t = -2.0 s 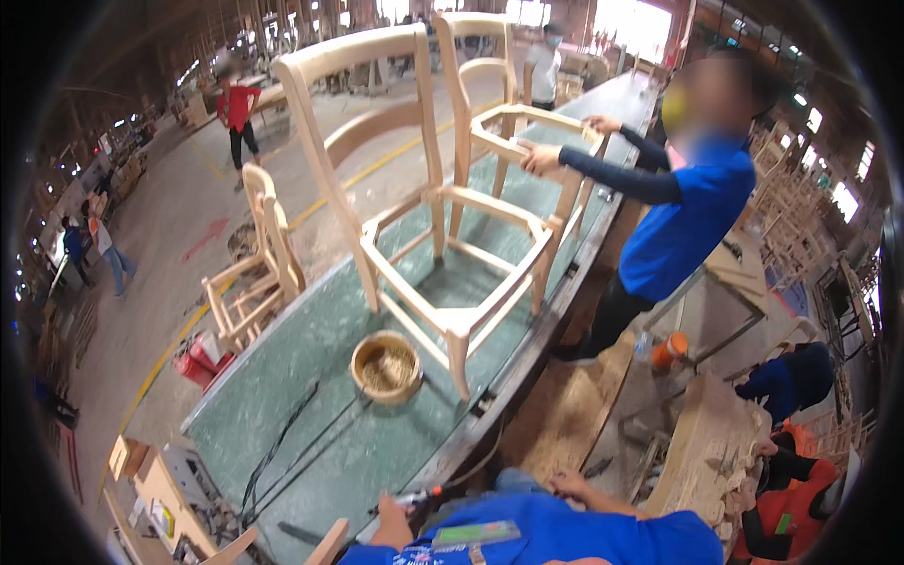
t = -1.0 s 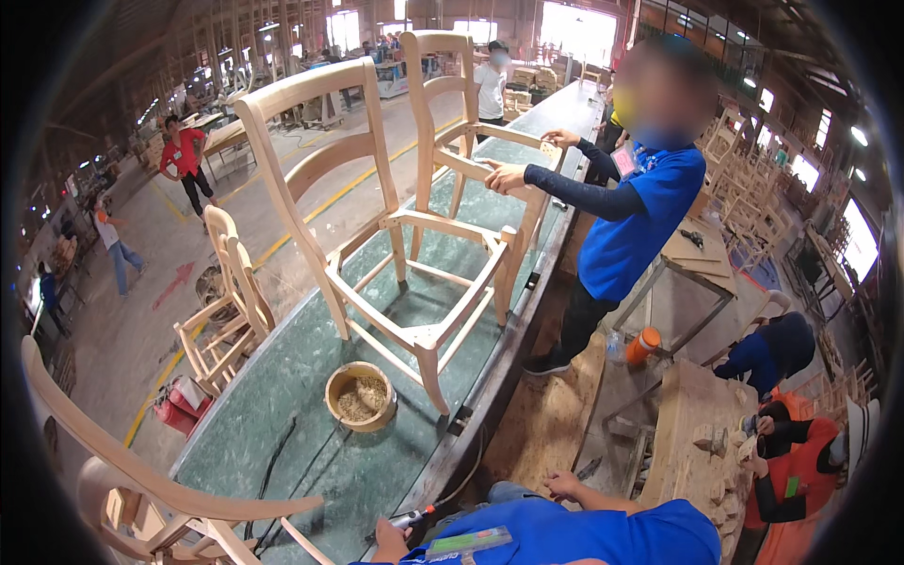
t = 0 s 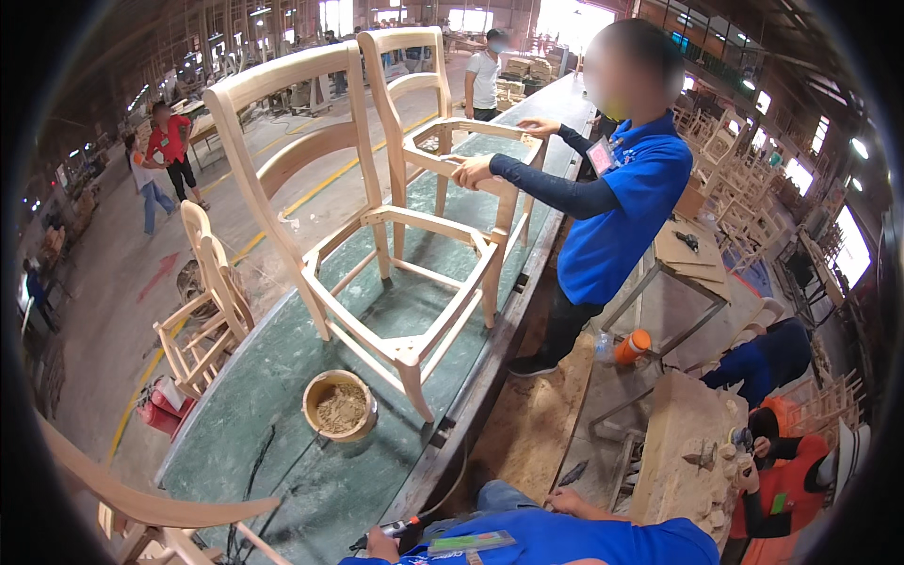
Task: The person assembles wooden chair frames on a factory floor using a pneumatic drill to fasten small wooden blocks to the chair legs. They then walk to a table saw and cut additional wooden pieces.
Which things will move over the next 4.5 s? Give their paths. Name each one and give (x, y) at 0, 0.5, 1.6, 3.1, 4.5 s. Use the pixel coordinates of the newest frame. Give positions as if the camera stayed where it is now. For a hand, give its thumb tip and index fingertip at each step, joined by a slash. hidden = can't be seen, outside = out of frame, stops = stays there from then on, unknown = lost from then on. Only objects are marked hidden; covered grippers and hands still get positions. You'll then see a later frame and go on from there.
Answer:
silver pneumatic drill: (394, 528) (444, 481) (511, 427) (544, 445) (532, 440)
left hand: (407, 536)/(382, 528) (439, 468)/(432, 469) (510, 430)/(505, 445) (465, 482)/(475, 495) (461, 492)/(470, 501)
right hand: (542, 497)/(545, 500) (559, 429)/(562, 433) (516, 435)/(512, 434) (515, 449)/(516, 450) (533, 448)/(536, 448)

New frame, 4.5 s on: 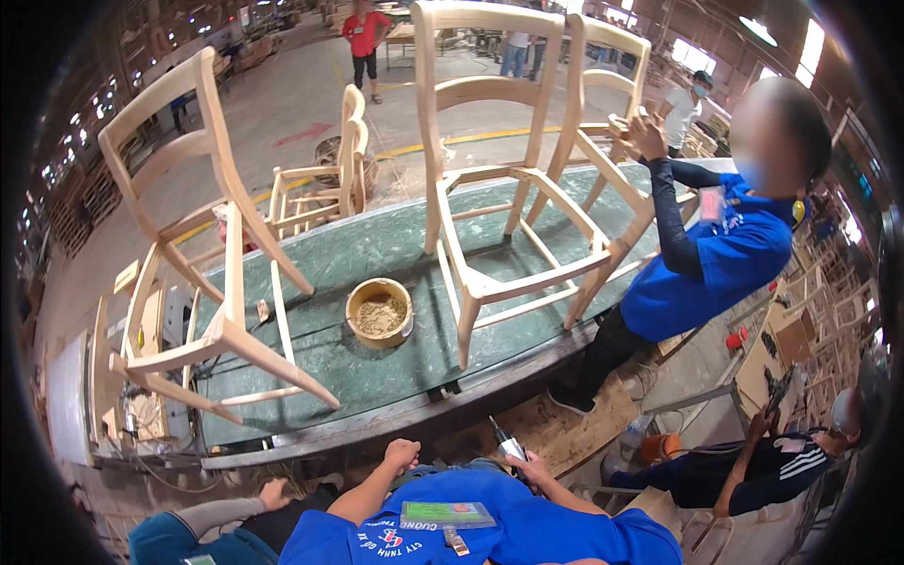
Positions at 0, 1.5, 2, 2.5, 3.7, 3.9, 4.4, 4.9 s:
silver pneumatic drill: (511, 448) (472, 434) (442, 431) (451, 433) (427, 406) (429, 406) (416, 416) (391, 428)
left hand: (422, 441)/(422, 453) (463, 403)/(453, 427) (474, 416)/(446, 426) (489, 435)/(464, 437) (430, 416)/(418, 391) (425, 414)/(419, 390) (401, 421)/(400, 400) (367, 426)/(366, 409)
right hand: (505, 454)/(509, 457) (454, 444)/(461, 411) (443, 449)/(465, 428) (447, 454)/(472, 443) (468, 496)/(480, 501) (470, 506)/(471, 510) (486, 480)/(487, 486) (493, 457)/(495, 463)

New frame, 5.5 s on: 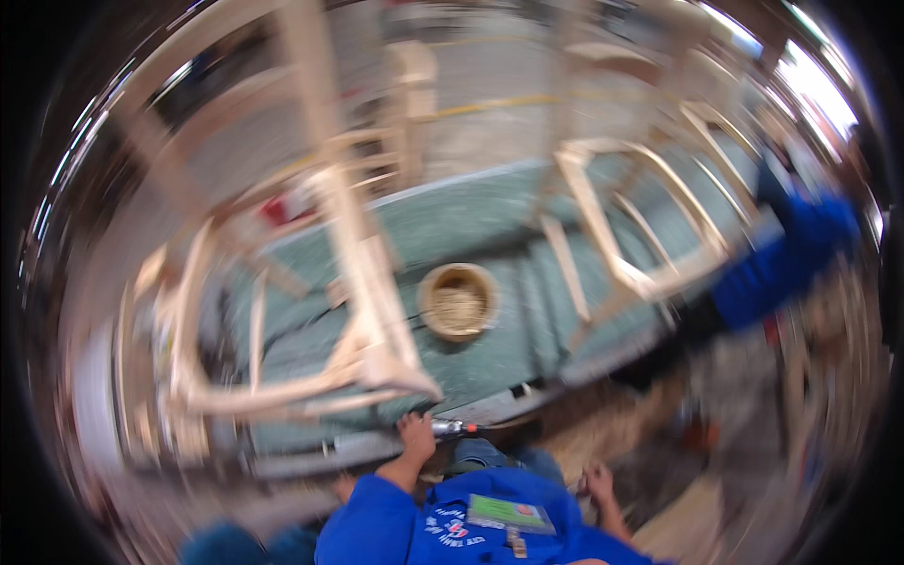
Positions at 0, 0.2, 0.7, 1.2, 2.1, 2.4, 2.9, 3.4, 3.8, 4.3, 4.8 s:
small stack of wooden corner blocks: outside outside outside outside (639, 482) (615, 445) (601, 427) (586, 407) (573, 389) (563, 382) (568, 380)
left hand: (436, 432)/(427, 411) (437, 444)/(432, 413) (515, 450)/(518, 424) (567, 477)/(562, 452) (564, 441)/(555, 429) (518, 409)/(512, 398) (518, 432)/(508, 426) (528, 415)/(521, 394) (497, 438)/(494, 408) unknown
right hand: (582, 463)/(585, 468) (570, 479)/(571, 482) outside outside (636, 488)/(640, 489) (609, 456)/(615, 445) (597, 415)/(598, 405) (599, 424)/(598, 422) (574, 399)/(570, 393) (566, 394)/(560, 387) (570, 391)/(566, 384)

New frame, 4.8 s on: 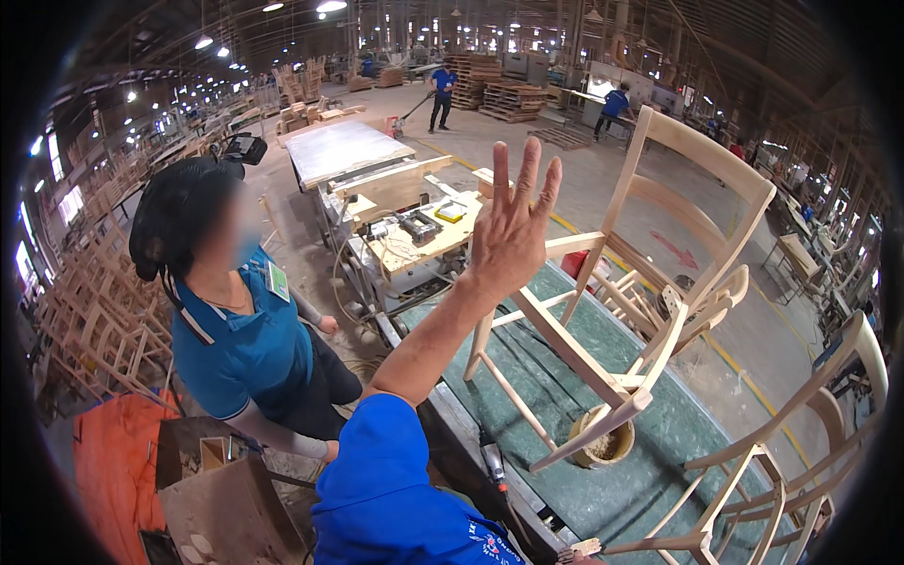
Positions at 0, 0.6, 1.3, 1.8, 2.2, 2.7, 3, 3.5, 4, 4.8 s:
small stack of wooden corner blocks: (585, 547) (579, 549) (582, 544) (580, 538) (580, 535) (577, 538) (577, 538) (590, 538) (637, 511) (607, 530)
left hand: (523, 220)/(555, 160) (679, 340)/(656, 338) (658, 337)/(639, 327) (651, 339)/(638, 328) (644, 341)/(633, 332) (632, 344)/(630, 338) (635, 349)/(622, 339) (642, 343)/(643, 328) (599, 494)/(619, 483) (591, 529)/(606, 522)
right hand: (577, 551)/(580, 547) (572, 554)/(575, 548) (557, 554)/(577, 543) (567, 545)/(572, 540) (576, 540)/(573, 538) (570, 542)/(573, 539) (573, 542)/(572, 540) (585, 541)/(585, 541) (624, 519)/(643, 510) (587, 532)/(612, 541)

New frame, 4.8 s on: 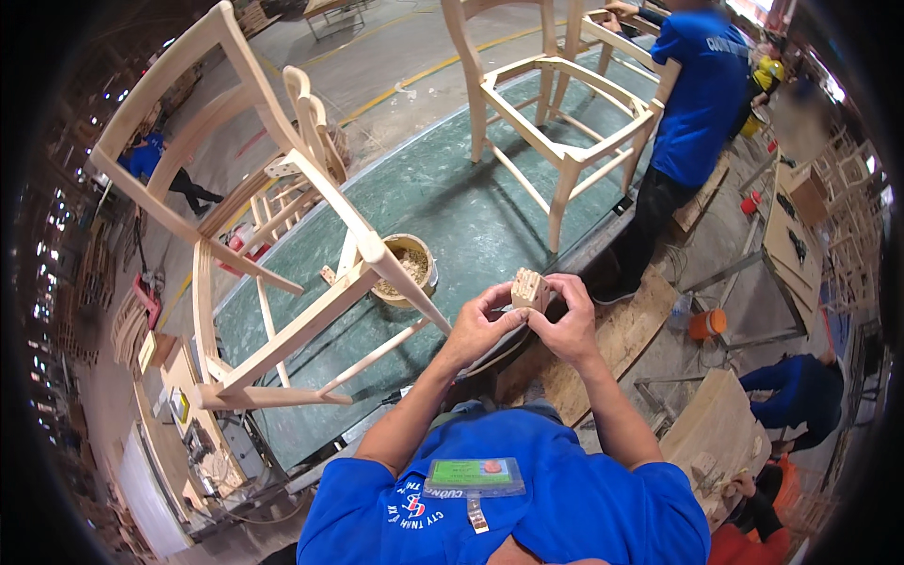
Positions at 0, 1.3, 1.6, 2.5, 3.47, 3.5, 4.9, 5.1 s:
small stack of wooden corner blocks: (530, 290) (494, 314) (471, 345) (346, 417) (316, 422) (314, 421) (320, 421) (352, 411)
left hand: (525, 313)/(517, 286) (499, 320)/(496, 313) (477, 351)/(473, 342) (346, 419)/(348, 411) (313, 421)/(317, 419) (313, 421)/(317, 418) (318, 418)/(321, 417) (349, 417)/(352, 412)
right hand: (528, 315)/(545, 283) (506, 326)/(505, 311) (508, 325)/(505, 314) (404, 299)/(405, 280) (296, 300)/(301, 288) (295, 299)/(301, 288) (299, 304)/(301, 293) (302, 314)/(290, 303)

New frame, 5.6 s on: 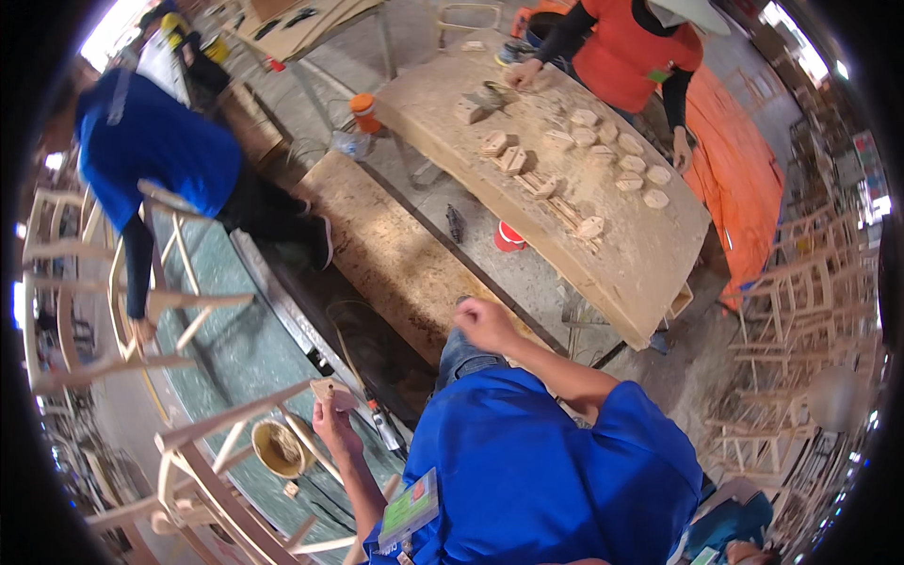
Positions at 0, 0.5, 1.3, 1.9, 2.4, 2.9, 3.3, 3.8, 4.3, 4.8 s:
small stack of wooden corner blocks: (333, 394) (384, 255) (326, 169) (300, 92) (294, 40) (321, 2) outside outside outside outside
small stack of wooden corner blocks: (590, 227) (596, 215) (482, 160) (387, 83) (387, 18) (387, 4) outside outside outside outside
left hand: (328, 395)/(328, 388) (381, 253)/(383, 251) (325, 165)/(329, 165) (297, 89)/(304, 91) (291, 33)/(297, 38) outside/(324, 1) outside outside outside outside
right hand: (456, 318)/(456, 317) (581, 226)/(594, 243) (503, 183)/(508, 185) (423, 117)/(423, 120) (410, 57)/(412, 60) (407, 44)/(408, 46) (465, 17)/(465, 18) outside outside outside

